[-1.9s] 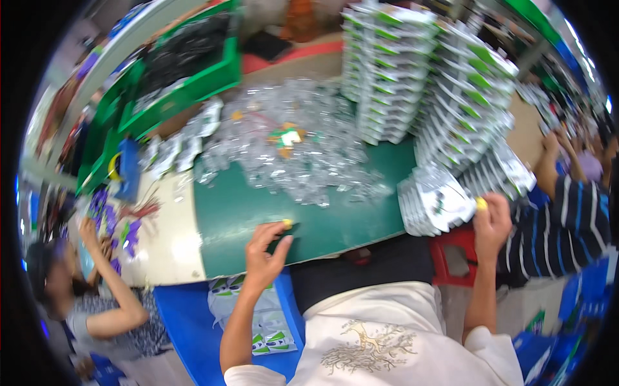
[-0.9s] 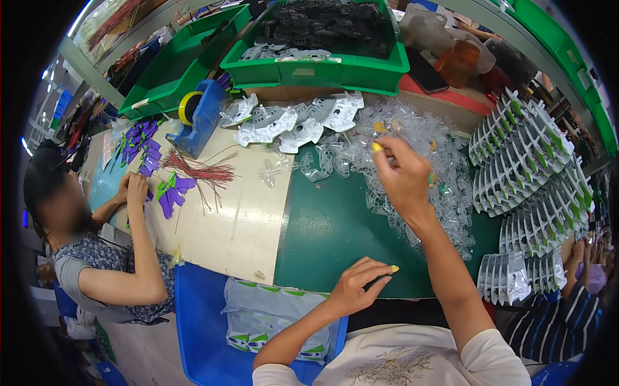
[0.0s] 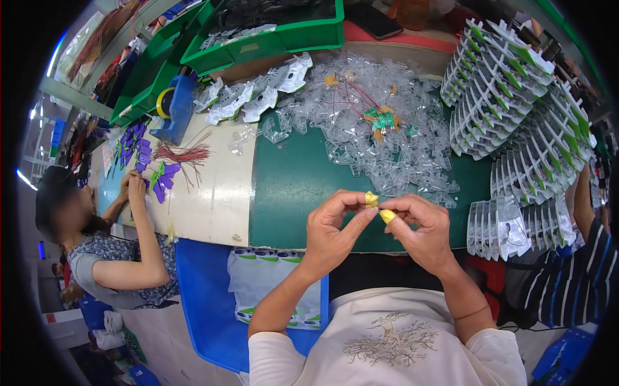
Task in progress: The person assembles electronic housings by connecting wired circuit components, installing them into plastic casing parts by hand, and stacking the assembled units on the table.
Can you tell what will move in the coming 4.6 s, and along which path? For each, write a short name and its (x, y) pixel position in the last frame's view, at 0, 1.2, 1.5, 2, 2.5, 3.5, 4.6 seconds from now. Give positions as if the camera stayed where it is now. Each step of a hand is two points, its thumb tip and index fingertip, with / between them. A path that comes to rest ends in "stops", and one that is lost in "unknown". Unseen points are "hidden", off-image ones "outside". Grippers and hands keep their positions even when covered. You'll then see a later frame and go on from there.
white plastic housing: (208, 96) (212, 90) (291, 164) (350, 224) (350, 229) (352, 233) (356, 231)
green circuit board with wires: (385, 207) (400, 207) (405, 210) hidden hidden hidden hidden
clear plastic cover: (275, 128) (275, 128) (275, 128) (275, 128) (279, 129) (333, 210) (350, 208)
left hand: (372, 213)/(370, 200) (208, 109)/(207, 98) (277, 196)/(279, 186) (337, 256)/(346, 247) (276, 144)/(279, 129) (317, 226)/(321, 217) (348, 231)/(351, 216)
right hand: (389, 215)/(384, 205) (397, 214)/(396, 209) (402, 217)/(403, 214) (366, 225)/(367, 221) (375, 228)/(358, 219) (375, 229)/(363, 222) (377, 230)/(374, 222)

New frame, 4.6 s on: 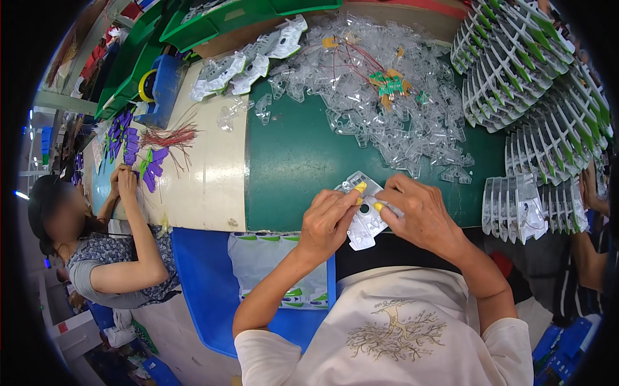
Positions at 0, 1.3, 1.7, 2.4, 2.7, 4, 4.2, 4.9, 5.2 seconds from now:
white plastic housing: (364, 210) (369, 213) (482, 221) (578, 205) (569, 195) (581, 203) stops
green circuit board with wires: hidden (361, 227) (485, 247) (579, 219) (571, 207) hidden hidden hidden hidden
green circuit board with wires: hidden hidden hidden hidden hidden (379, 68) (375, 80) (422, 143) (405, 152)
clear plastic cover: (356, 185) (362, 186) (493, 188) (584, 192) (575, 182) hidden hidden hidden hidden
left hand: (354, 210)/(358, 194) (345, 204)/(356, 177) (323, 201)/(319, 177) (313, 189)/(315, 178) (318, 192)/(320, 182) (349, 209)/(350, 199) (349, 206)/(349, 198) (344, 169)/(343, 157) (334, 151)/(334, 130)
right hand: (387, 209)/(383, 199) (402, 221)/(403, 206) (529, 246)/(539, 234) (594, 233)/(595, 227) (590, 220)/(591, 215) (365, 55)/(366, 55) (380, 73)/(377, 75) (404, 133)/(402, 131) (410, 172)/(407, 168)

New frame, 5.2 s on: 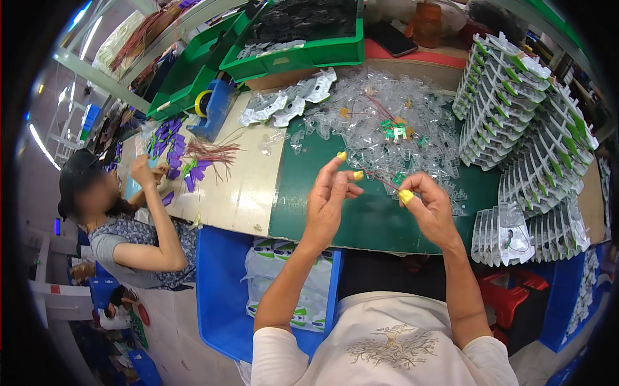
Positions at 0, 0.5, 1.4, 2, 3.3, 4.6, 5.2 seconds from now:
white plastic housing: (267, 106) (267, 106) (267, 106) (313, 179) (354, 232) stops
green circuit board with wires: (399, 180) (394, 200) (393, 183) (396, 190) hidden hidden (353, 245)
clear plastic cover: hidden hidden hidden hidden (320, 199) (354, 213) (353, 211)
left hand: (344, 175)/(346, 161) (354, 193)/(350, 180) (321, 138)/(319, 124) (310, 199)/(314, 188) (307, 216)/(316, 203) (349, 234)/(356, 207) (349, 233)/(354, 203)
right hand: (402, 197)/(400, 194) (384, 204)/(378, 189) (384, 172)/(382, 168) (391, 196)/(390, 190) (374, 234)/(364, 227) (374, 237)/(372, 227) (372, 256)/(365, 245)

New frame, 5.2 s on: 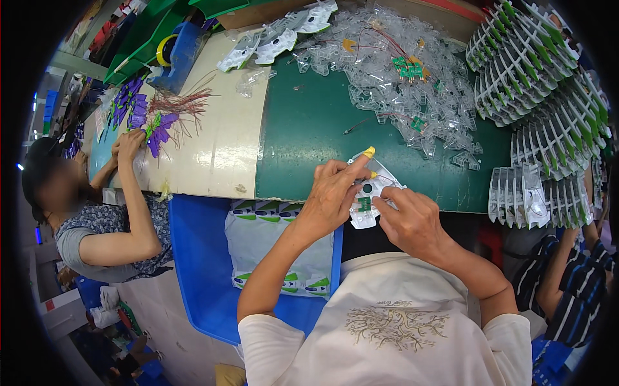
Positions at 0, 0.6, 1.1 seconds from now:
white plastic housing: (370, 190) (464, 220) (531, 194)
green circuit board with wires: (365, 204) (436, 238) (522, 201)
clear plastic cover: (363, 163) (441, 186) (520, 170)
left hand: (357, 189)/(367, 152) (341, 180)/(340, 150) (372, 191)/(374, 169)
right hand: (386, 216)/(379, 204) (477, 233)/(487, 221) (547, 216)/(551, 208)

